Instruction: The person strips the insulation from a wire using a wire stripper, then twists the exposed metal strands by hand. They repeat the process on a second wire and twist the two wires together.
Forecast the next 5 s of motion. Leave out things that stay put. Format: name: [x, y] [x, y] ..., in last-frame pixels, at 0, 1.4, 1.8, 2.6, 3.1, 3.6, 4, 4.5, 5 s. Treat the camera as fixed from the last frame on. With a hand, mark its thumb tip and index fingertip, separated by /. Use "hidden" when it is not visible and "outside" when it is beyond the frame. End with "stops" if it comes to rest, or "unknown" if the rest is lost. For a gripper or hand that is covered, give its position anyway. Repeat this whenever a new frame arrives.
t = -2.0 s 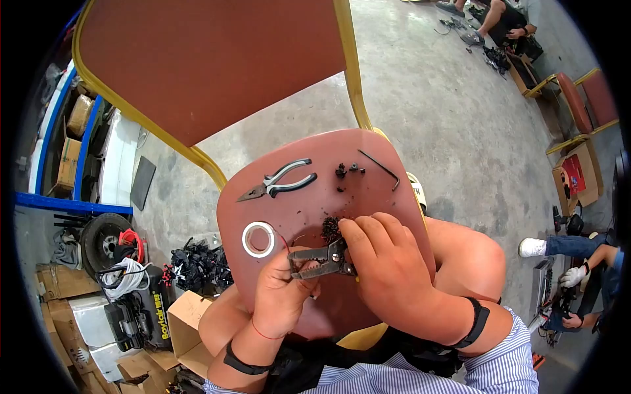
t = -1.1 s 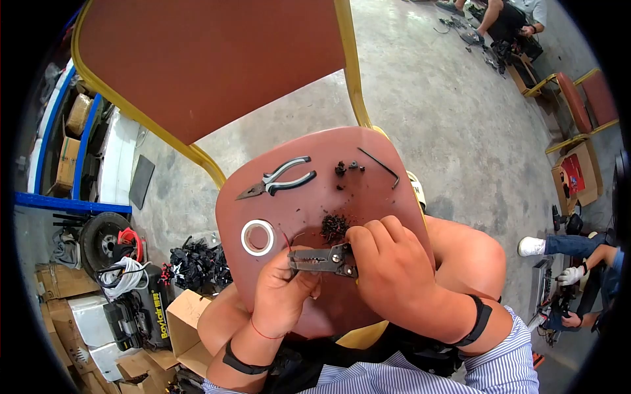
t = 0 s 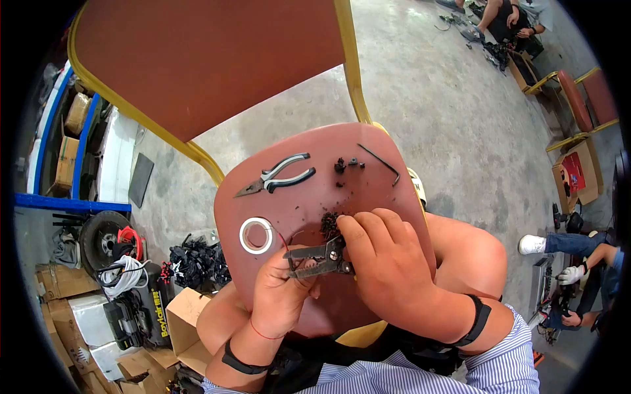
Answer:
right hand: [353, 254]/[347, 220] [350, 253]/[348, 224] [360, 256]/[353, 229] [353, 257]/[346, 228] [352, 255]/[345, 221] [352, 256]/[345, 221] [352, 256]/[346, 222] [354, 254]/[352, 225] [355, 256]/[357, 246]

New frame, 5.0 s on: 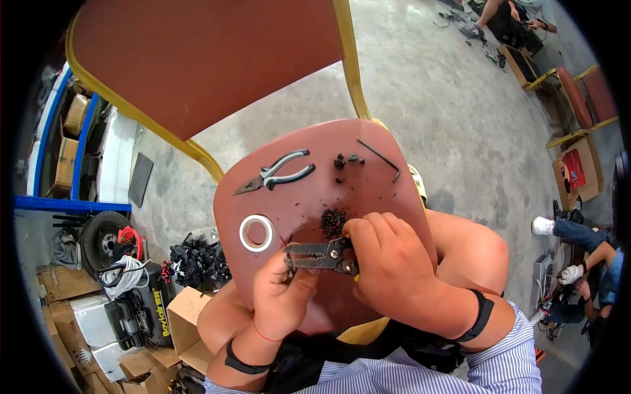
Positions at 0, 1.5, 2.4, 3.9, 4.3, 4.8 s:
right hand: [356, 252]/[357, 242] [357, 252]/[348, 217] stops

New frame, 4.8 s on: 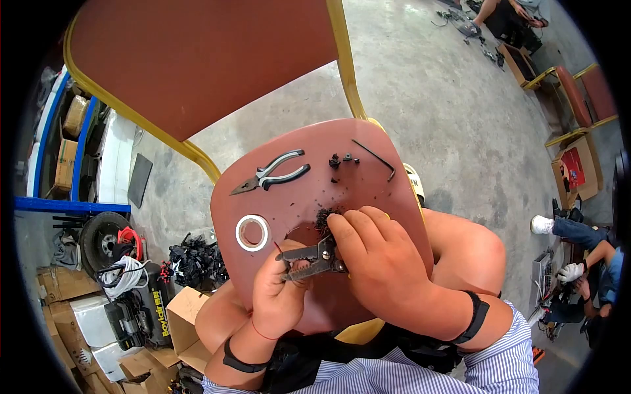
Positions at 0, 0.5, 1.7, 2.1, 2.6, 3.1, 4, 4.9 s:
right hand: [350, 256]/[337, 218] [349, 254]/[338, 217] [352, 251]/[359, 250] [359, 260]/[348, 231] [351, 250]/[342, 213] [353, 252]/[340, 211] [347, 249]/[342, 219] [348, 246]/[343, 217]

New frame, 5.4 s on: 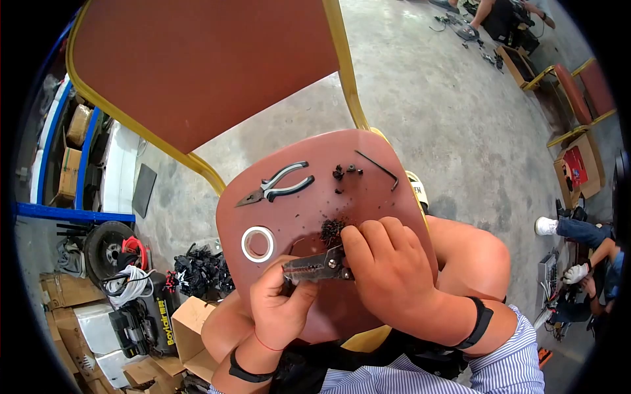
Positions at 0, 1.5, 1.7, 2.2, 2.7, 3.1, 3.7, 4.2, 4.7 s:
left hand: [315, 275]/[313, 269] [313, 272]/[319, 260] [314, 272]/[319, 263] [313, 277]/[317, 269] [311, 279]/[310, 274] [308, 274]/[309, 272] [311, 282]/[306, 270] [312, 285]/[304, 270] [312, 276]/[301, 272]
right hand: [354, 256]/[354, 239] [355, 265]/[339, 227] [359, 265]/[341, 226] [356, 265]/[342, 232] [347, 260]/[349, 247] [352, 258]/[353, 253] [348, 261]/[342, 232] [347, 267]/[339, 235] [348, 269]/[344, 249]

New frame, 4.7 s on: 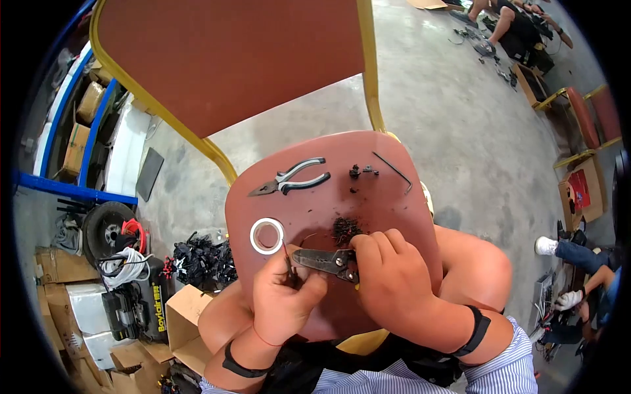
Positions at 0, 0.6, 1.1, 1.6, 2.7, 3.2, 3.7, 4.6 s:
left hand: [323, 271]/[314, 266] [324, 271]/[322, 260] [326, 269]/[328, 261] [324, 264]/[326, 257] [317, 264]/[321, 260] [313, 260]/[317, 259] [317, 258]/[319, 254] [321, 263]/[324, 264]
right hand: [361, 266]/[359, 246] [360, 261]/[357, 227] [362, 261]/[357, 223] [363, 255]/[358, 217] [360, 254]/[366, 250] [358, 250]/[365, 249] [362, 252]/[361, 222] [360, 262]/[357, 226]

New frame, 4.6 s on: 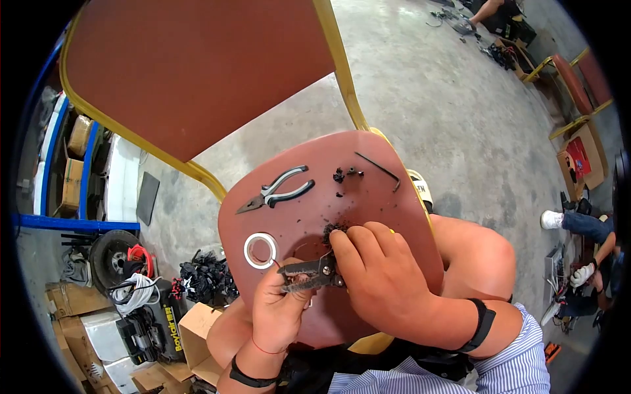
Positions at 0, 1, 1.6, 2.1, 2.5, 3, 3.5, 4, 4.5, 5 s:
short black cable with red and white wires: [285, 279] [281, 282] [284, 286] [283, 285] [282, 286] [281, 285] [276, 279] [266, 285] [257, 284] [259, 287]
left hand: [308, 276]/[313, 275] [311, 285]/[312, 279] [315, 286]/[314, 282] [318, 287]/[312, 279] [315, 286]/[311, 281] [313, 286]/[311, 280] [302, 275]/[302, 277] [298, 279]/[291, 274] [278, 275]/[282, 275] [286, 278]/[278, 267]
right hand: [348, 270]/[340, 235] [348, 269]/[345, 250] [355, 271]/[357, 260] [350, 267]/[346, 244] [353, 274]/[347, 244] [351, 273]/[349, 250] [361, 268]/[347, 245] [344, 269]/[325, 243] [322, 284]/[316, 272] [337, 299]/[331, 288]

